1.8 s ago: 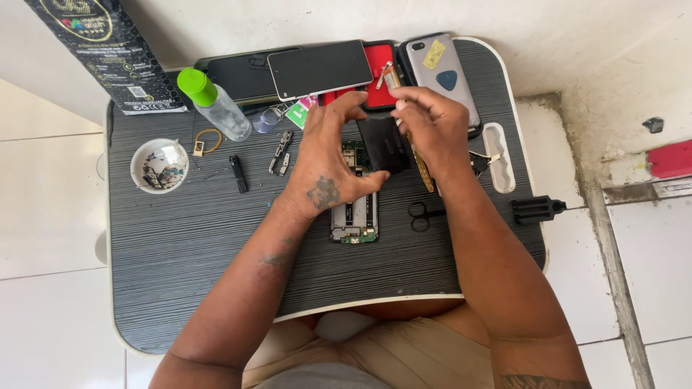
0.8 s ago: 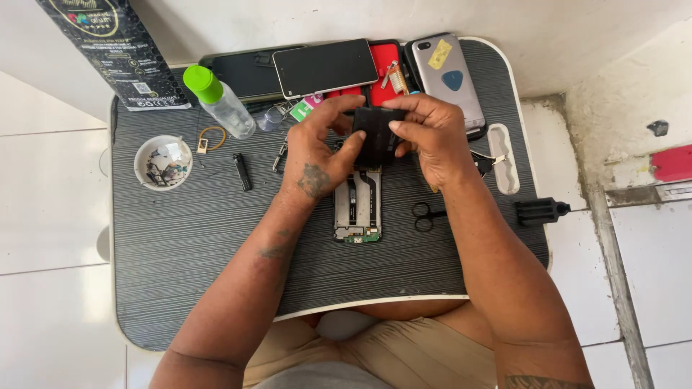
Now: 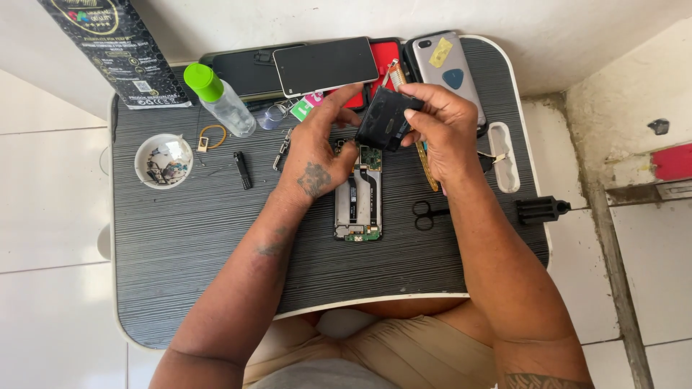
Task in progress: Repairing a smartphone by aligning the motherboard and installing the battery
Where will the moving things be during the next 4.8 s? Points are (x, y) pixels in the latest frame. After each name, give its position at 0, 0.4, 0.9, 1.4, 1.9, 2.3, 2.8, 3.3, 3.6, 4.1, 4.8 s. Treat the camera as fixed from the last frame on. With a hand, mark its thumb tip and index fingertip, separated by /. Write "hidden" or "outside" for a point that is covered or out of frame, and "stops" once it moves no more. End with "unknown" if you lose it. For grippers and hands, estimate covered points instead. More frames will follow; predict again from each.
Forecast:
flat black phone battery: (388, 120) (401, 108) (397, 112) (385, 125) (383, 126) (384, 159) (366, 173) (362, 180) (360, 182) (362, 179) (418, 127)
left hand: (351, 144)/(359, 85) (362, 186)/(366, 85) (363, 168)/(367, 88) (363, 158)/(361, 86) (357, 157)/(361, 85) (336, 153)/(353, 78) (335, 143)/(346, 77) (342, 140)/(346, 81) (340, 141)/(344, 79) (346, 139)/(346, 81) (356, 138)/(352, 81)
right hand: (405, 113)/(404, 87) (419, 104)/(422, 79) (418, 107)/(419, 84) (403, 121)/(401, 99) (403, 124)/(401, 105) (405, 162)/(404, 149) (388, 178)/(380, 175) (382, 183)/(372, 187) (378, 184)/(371, 193) (378, 183)/(373, 191) (436, 119)/(444, 93)

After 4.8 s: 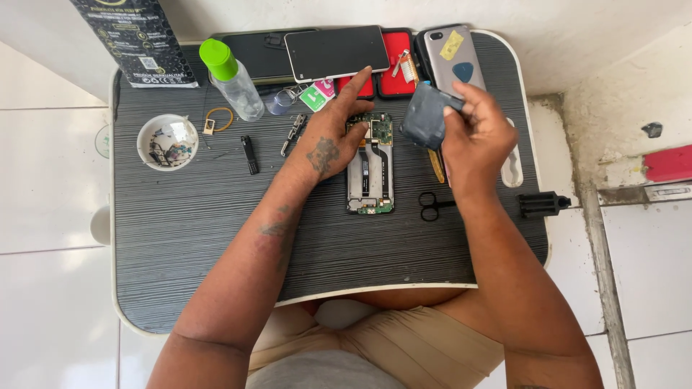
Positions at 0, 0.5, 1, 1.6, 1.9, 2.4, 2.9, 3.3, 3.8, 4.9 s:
flat black phone battery: (428, 117) (415, 131) (402, 128) stops
small black speaker module: (480, 155) (480, 155) (480, 155) (480, 155) (480, 155) (480, 155) (480, 155) (511, 153) (502, 153) (425, 129)
left hand: (365, 126)/(365, 68) (365, 127)/(365, 68) (362, 135)/(373, 74) (364, 141)/(377, 82) (365, 141)/(379, 83) (367, 141)/(380, 84) (374, 136)/(383, 86) (373, 134)/(382, 84) (372, 132)/(381, 83) (367, 122)/(376, 79)
right hand: (447, 109)/(457, 83) (423, 109)/(412, 96) (422, 107)/(409, 94) (444, 106)/(427, 89) (483, 103)/(471, 90) (468, 115)/(460, 113) (483, 154)/(478, 138) (476, 168)/(474, 148) (474, 172)/(477, 153) (410, 136)/(410, 125)

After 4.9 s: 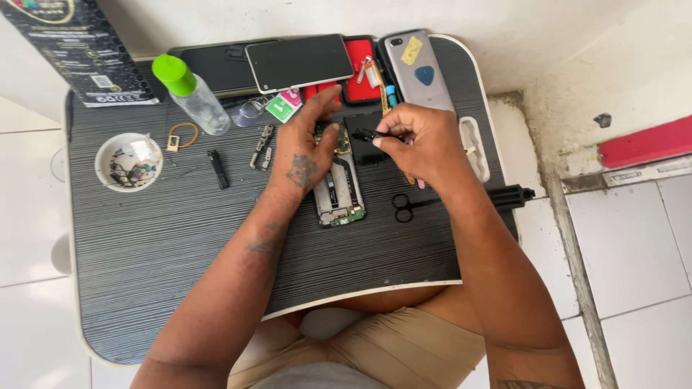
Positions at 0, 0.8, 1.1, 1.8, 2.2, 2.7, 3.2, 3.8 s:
small black speaker module: (377, 136) (360, 123) (357, 121) (360, 125) (357, 128) (352, 136) (340, 148) (341, 194)
left hand: (335, 128)/(340, 86) (332, 122)/(338, 92) (328, 119)/(336, 95) (341, 123)/(352, 109) (342, 123)/(355, 109) (330, 117)/(340, 98) (317, 111)/(325, 97) (320, 116)/(325, 102)
right hand: (378, 140)/(377, 129) (364, 135)/(360, 110) (371, 134)/(366, 102) (361, 138)/(361, 109) (358, 136)/(361, 112) (348, 142)/(348, 120) (341, 155)/(335, 134) (341, 205)/(336, 187)

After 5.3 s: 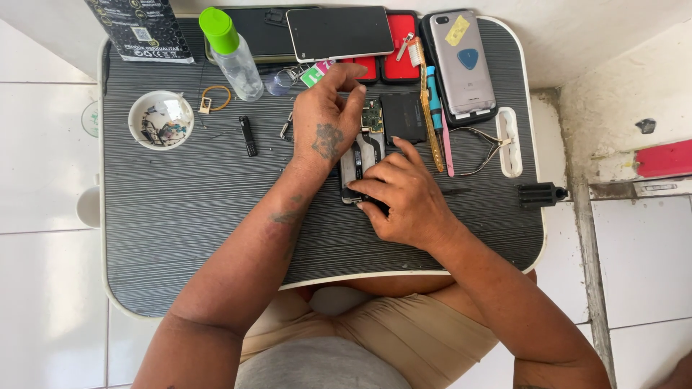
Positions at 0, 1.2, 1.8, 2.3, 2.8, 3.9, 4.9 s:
opened smartphone with exposed green motherboard: (362, 150) (366, 152) (364, 151) (362, 152) (362, 151) (400, 116) (405, 87)
small black speaker module: (358, 196) (365, 195) (365, 195) (365, 195) (359, 198) (383, 160) (389, 136)
left hand: (359, 90)/(363, 75) (362, 104)/(359, 83) (361, 102)/(358, 85) (359, 102)/(354, 85) (355, 95)/(353, 83) (361, 78)/(357, 70) (391, 110)/(382, 73)
right hand: (363, 202)/(351, 187) (391, 132)/(384, 98) (399, 129)/(397, 82) (400, 119)/(393, 80) (386, 133)/(393, 84) (430, 101)/(487, 48) (430, 79)/(484, 39)

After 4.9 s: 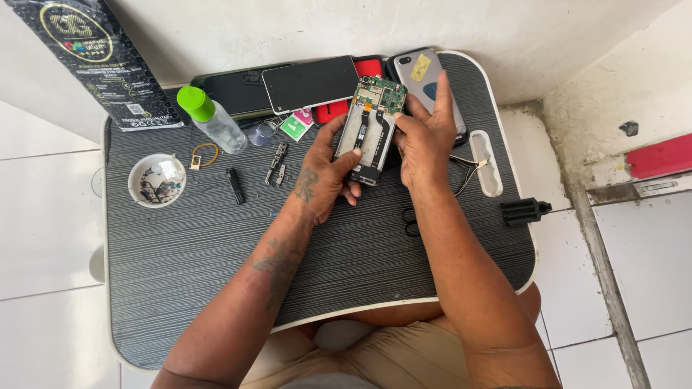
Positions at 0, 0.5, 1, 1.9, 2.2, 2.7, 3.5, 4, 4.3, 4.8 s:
opened smartphone with exposed green motherboard: (370, 129) (345, 108) (354, 100) (370, 94) (373, 97) (370, 100) (352, 121) (334, 141) (331, 146) (332, 150)
small black speaker module: (362, 174) (346, 159) (353, 153) (360, 152) (362, 155) (362, 160) (347, 176) (339, 193) (336, 197) (341, 201)
left hand: (360, 150)/(351, 117) (337, 133)/(321, 97) (341, 142)/(328, 95) (346, 136)/(348, 151) (350, 140)/(351, 151) (353, 146)/(354, 151) (333, 127)/(333, 133) (319, 125)/(311, 135) (316, 130)/(310, 139) (319, 125)/(299, 88)
right hand: (395, 117)/(443, 75) (352, 161)/(371, 99) (364, 155)/(380, 93) (366, 157)/(367, 113) (371, 152)/(369, 128) (369, 158)/(367, 134) (357, 171)/(356, 158) (351, 188)/(345, 174) (348, 192)/(340, 178) (351, 194)/(340, 178)

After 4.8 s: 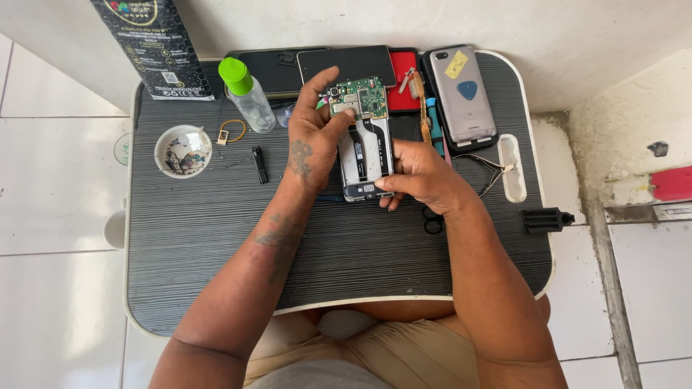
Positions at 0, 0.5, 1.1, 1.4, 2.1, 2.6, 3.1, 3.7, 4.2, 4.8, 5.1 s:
opened smartphone with exposed green motherboard: (362, 138) (373, 161) (385, 209) (386, 210) (383, 214) (382, 222) (382, 224) (389, 219) stops
small black speaker module: (367, 190) (373, 209) (374, 253) (374, 253) (372, 255) (372, 264) (375, 266) (388, 261) stops
left hand: (353, 112)/(338, 72) (368, 134)/(362, 96) (387, 181)/(392, 158) (389, 186)/(393, 160) (393, 195)/(386, 158) (391, 204)/(388, 167) (391, 204)/(383, 171) (391, 200)/(378, 169) (396, 175)/(369, 161) (380, 138)/(371, 146) (380, 136)/(373, 142)
right hand: (376, 185)/(366, 168) (400, 140)/(397, 117) (448, 115)/(447, 98) (443, 115)/(444, 99) (442, 114)/(442, 99) (442, 113)/(442, 98) (445, 112)/(444, 95) (444, 111)/(444, 95) (475, 105)/(468, 90) (488, 109)/(482, 89) (503, 107)/(503, 85)

